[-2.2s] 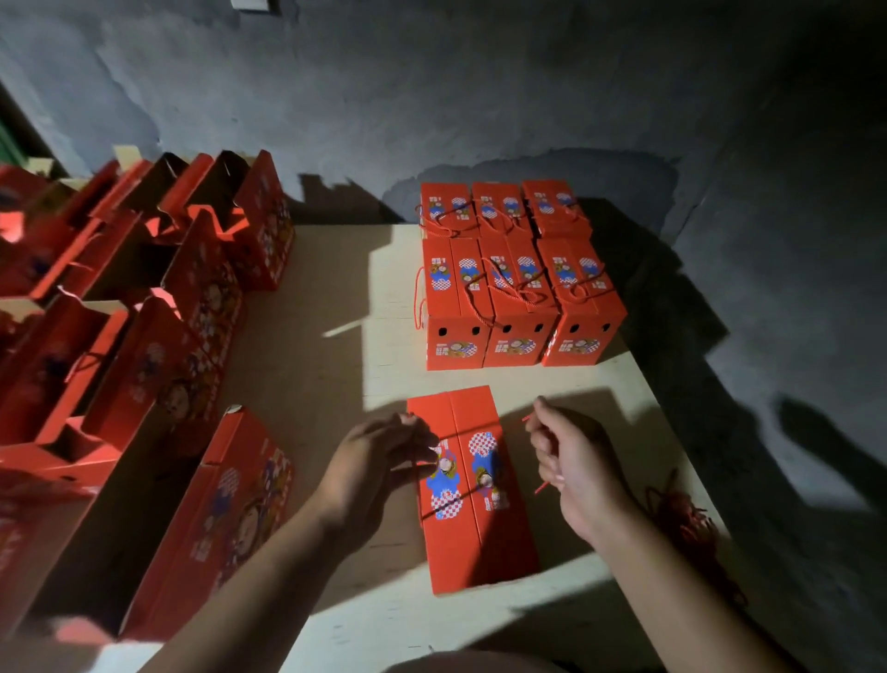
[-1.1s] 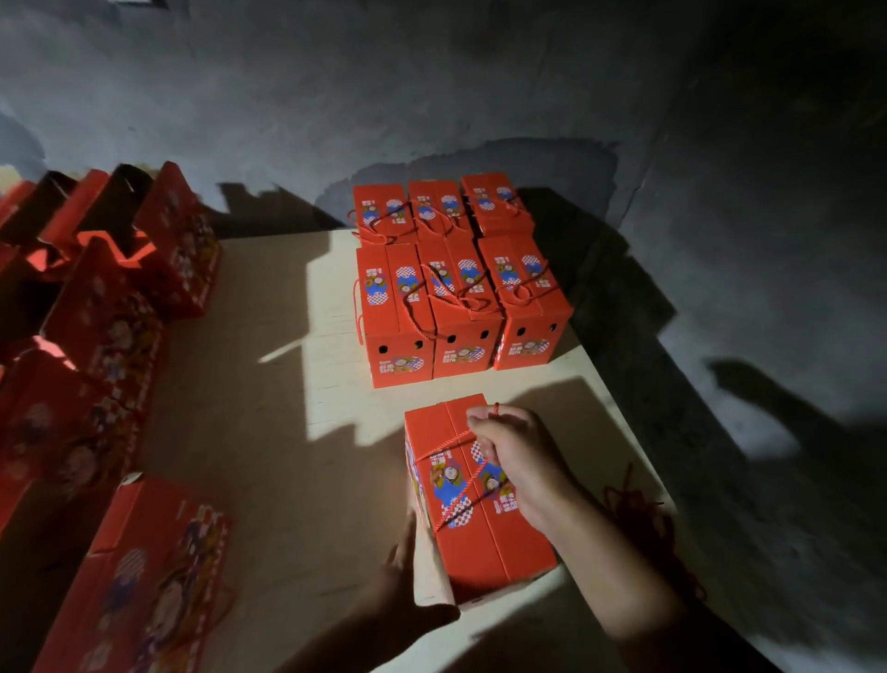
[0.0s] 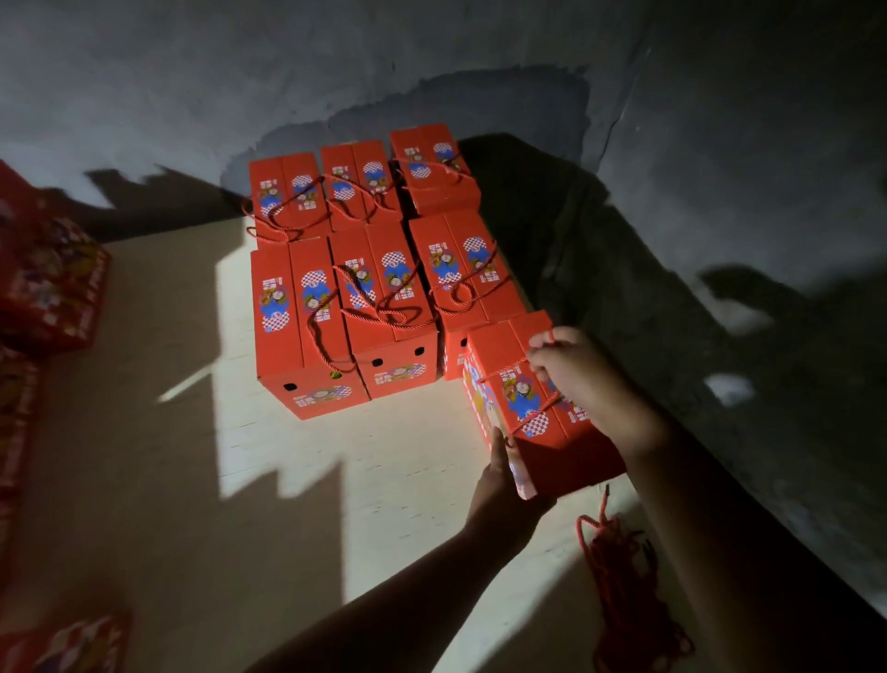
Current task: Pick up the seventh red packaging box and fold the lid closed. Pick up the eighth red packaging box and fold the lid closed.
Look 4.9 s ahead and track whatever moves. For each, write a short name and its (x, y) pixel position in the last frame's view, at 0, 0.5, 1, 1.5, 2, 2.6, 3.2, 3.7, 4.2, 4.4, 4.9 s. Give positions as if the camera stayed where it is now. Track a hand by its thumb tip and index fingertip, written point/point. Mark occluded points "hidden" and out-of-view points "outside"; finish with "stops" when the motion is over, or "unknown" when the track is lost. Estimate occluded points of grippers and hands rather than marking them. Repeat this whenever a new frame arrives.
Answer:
red fruit gift box: (69, 647) (69, 647) (69, 647) (101, 644) (142, 613) (337, 591) (326, 591) (330, 608) stops
left hand: (559, 492)/(501, 422) (416, 498)/(373, 438) outside/(137, 635) outside outside outside outside outside outside outside outside
right hand: (531, 353)/(526, 347) (418, 437)/(441, 393) outside/(119, 623) outside (117, 648)/(138, 622) outside outside outside outside outside outside

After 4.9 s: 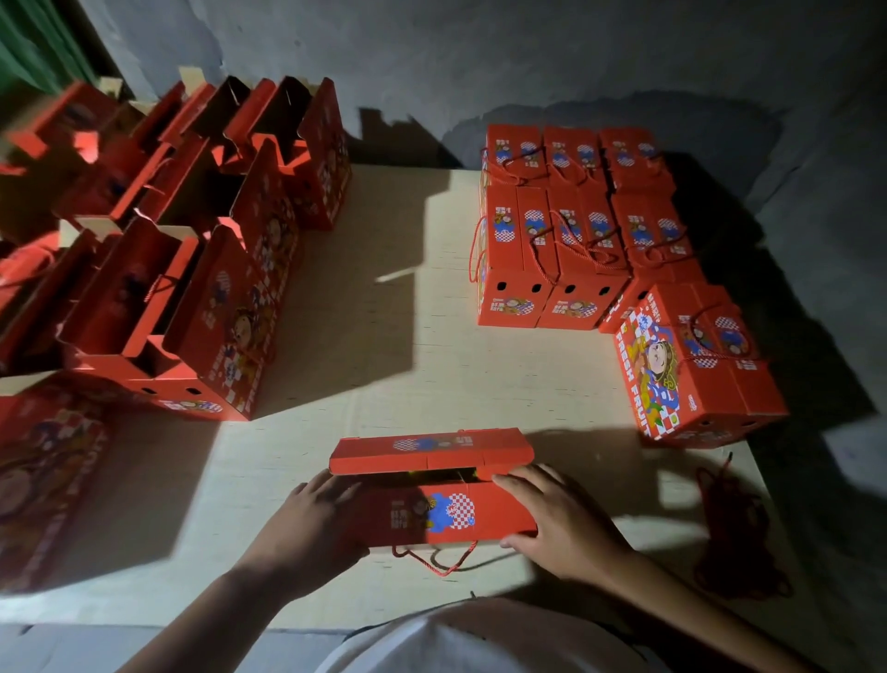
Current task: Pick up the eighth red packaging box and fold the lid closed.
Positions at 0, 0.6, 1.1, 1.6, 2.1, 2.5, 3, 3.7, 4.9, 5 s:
red fruit gift box: (434, 490) (433, 487) (432, 486) (436, 487) (436, 489) (431, 489) (435, 491) (443, 471) (617, 386) (623, 379)
left hand: (365, 552)/(384, 469) (345, 510)/(349, 511) (357, 492)/(343, 453) (396, 493)/(396, 423) (390, 469)/(380, 422) (372, 489)/(380, 511) (370, 497)/(385, 524) (383, 478)/(388, 468) (590, 429)/(579, 371) (597, 418)/(589, 360)
right hand: (501, 544)/(493, 474) (524, 494)/(522, 491) (502, 481)/(507, 425) (486, 476)/(477, 421) (476, 556)/(488, 441) (440, 545)/(422, 494) (423, 429)/(429, 405) (429, 427)/(404, 420) (641, 310)/(635, 292) (650, 299)/(644, 282)

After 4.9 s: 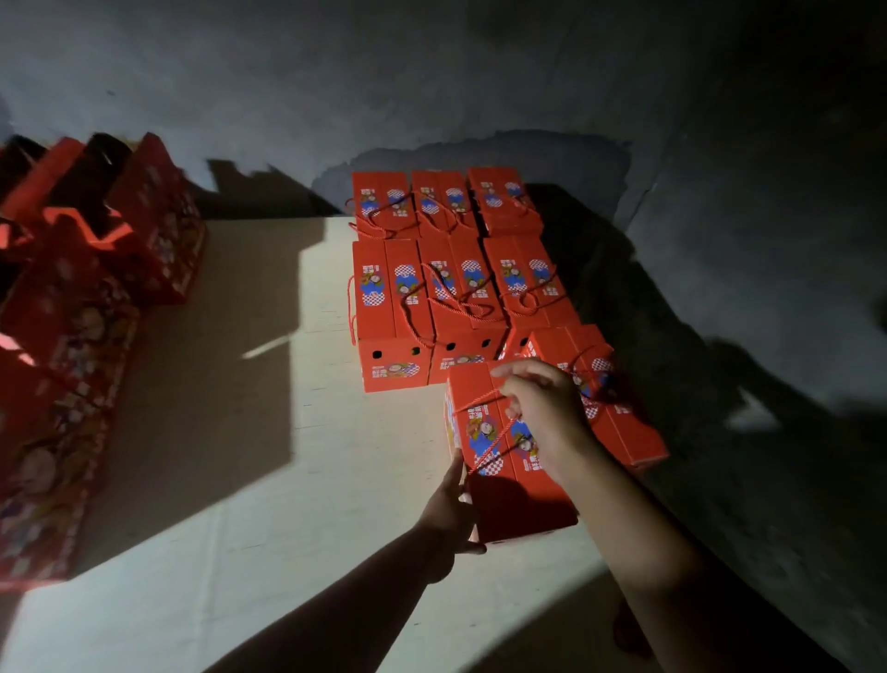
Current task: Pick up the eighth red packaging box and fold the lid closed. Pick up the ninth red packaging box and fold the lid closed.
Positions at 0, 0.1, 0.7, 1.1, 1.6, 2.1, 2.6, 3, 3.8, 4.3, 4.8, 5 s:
red fruit gift box: (507, 451) (513, 441) (514, 419) stops
red fruit gift box: (49, 465) (49, 465) (49, 465) (49, 465) (49, 465) (49, 465) outside outside outside outside outside outside
left hand: (477, 521)/(462, 449) (485, 504)/(471, 434) (497, 469)/(482, 409) (484, 455)/(472, 414) (318, 516)/(334, 478) outside outside outside outside outside outside outside
right hand: (503, 390)/(492, 374) (513, 373)/(502, 357) (502, 374)/(490, 366) (492, 416)/(487, 383) (309, 487)/(294, 472) outside outside outside outside outside outside outside

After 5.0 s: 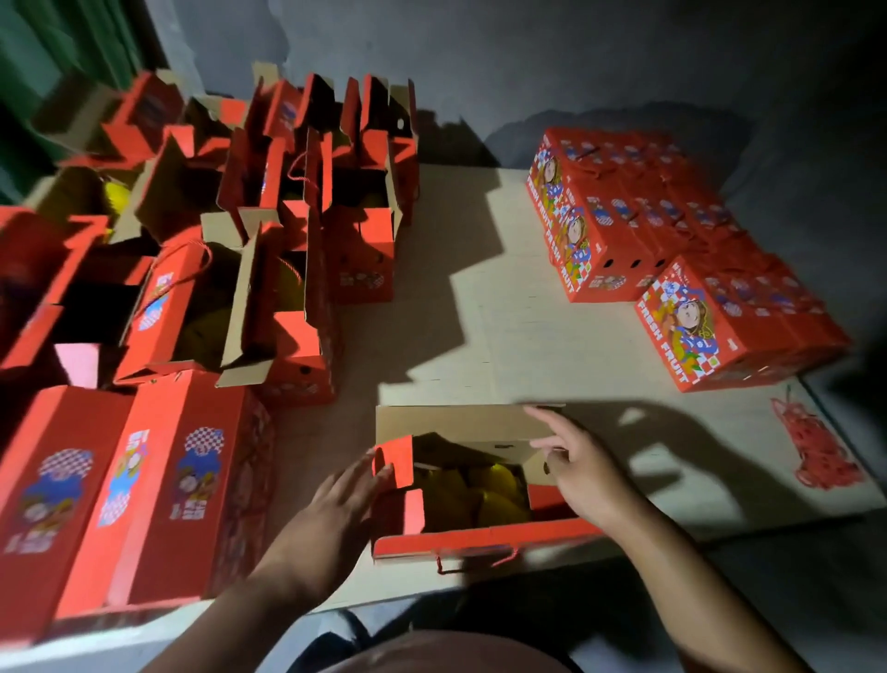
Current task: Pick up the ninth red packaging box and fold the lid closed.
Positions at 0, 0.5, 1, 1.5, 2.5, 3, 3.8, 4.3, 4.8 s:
red fruit gift box: (474, 488) (438, 505) (428, 508) (435, 500) (440, 498) (439, 496) (446, 494) (452, 494) (436, 495)
left hand: (375, 513)/(390, 456) (395, 530)/(390, 469) (365, 526)/(386, 457) (364, 514)/(396, 473) (425, 555)/(411, 486) (393, 508)/(384, 488) (425, 496)/(447, 438) (454, 493)/(439, 441) (407, 477)/(403, 469)
right hand: (553, 453)/(526, 410) (588, 490)/(580, 458) (579, 549)/(554, 485) (552, 504)/(545, 477) (544, 548)/(533, 483) (556, 498)/(557, 458) (523, 479)/(510, 439) (524, 535)/(523, 445) (489, 551)/(460, 490)

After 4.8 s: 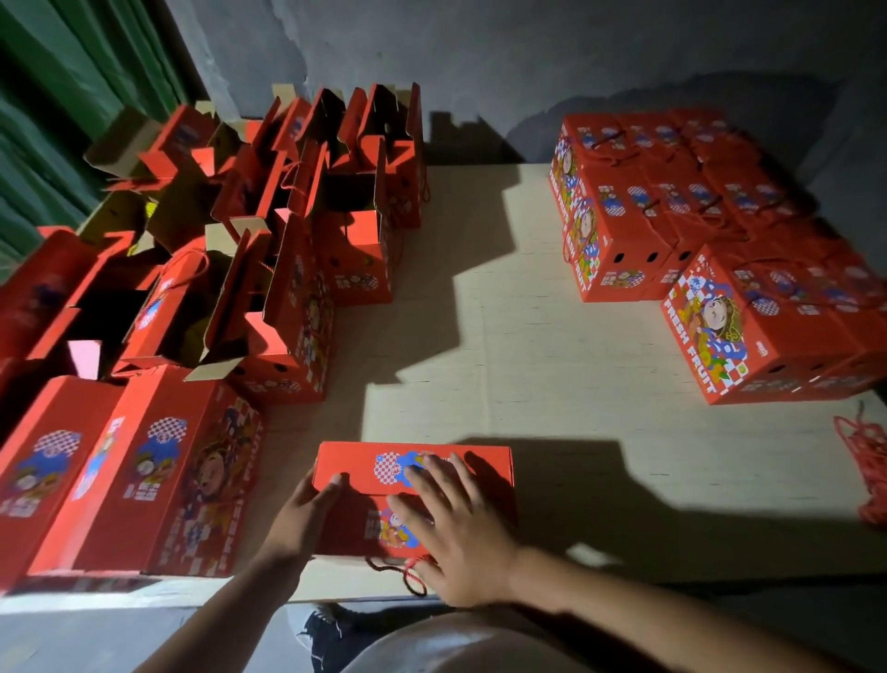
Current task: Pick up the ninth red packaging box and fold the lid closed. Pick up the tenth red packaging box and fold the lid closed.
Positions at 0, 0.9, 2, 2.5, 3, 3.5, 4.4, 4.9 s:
red fruit gift box: (413, 500) (418, 491) hidden hidden hidden hidden (673, 324) (673, 324)
red fruit gift box: (352, 233) (352, 233) (352, 233) (352, 233) (352, 233) (352, 233) (352, 233) (368, 220)
left hand: (345, 477)/(347, 469) (372, 511)/(385, 526) unknown
right hand: (419, 561)/(396, 494) (424, 452)/(393, 445) unknown

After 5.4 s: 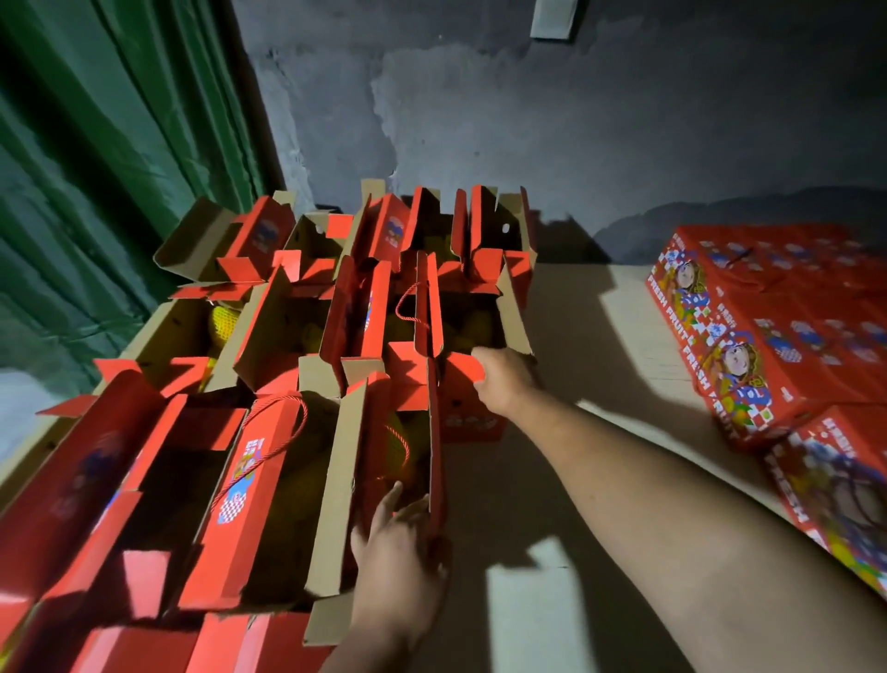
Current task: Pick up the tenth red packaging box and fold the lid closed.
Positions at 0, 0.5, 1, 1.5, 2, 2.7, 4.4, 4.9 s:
red fruit gift box: (474, 344) (545, 417) (663, 595) outside outside outside outside outside
red fruit gift box: (388, 465) (411, 494) (526, 639) outside outside stops
left hand: (438, 533)/(442, 491) (494, 561)/(501, 540) outside outside outside outside outside outside
right hand: (478, 381)/(479, 363) (592, 478)/(604, 462) outside outside outside outside outside outside

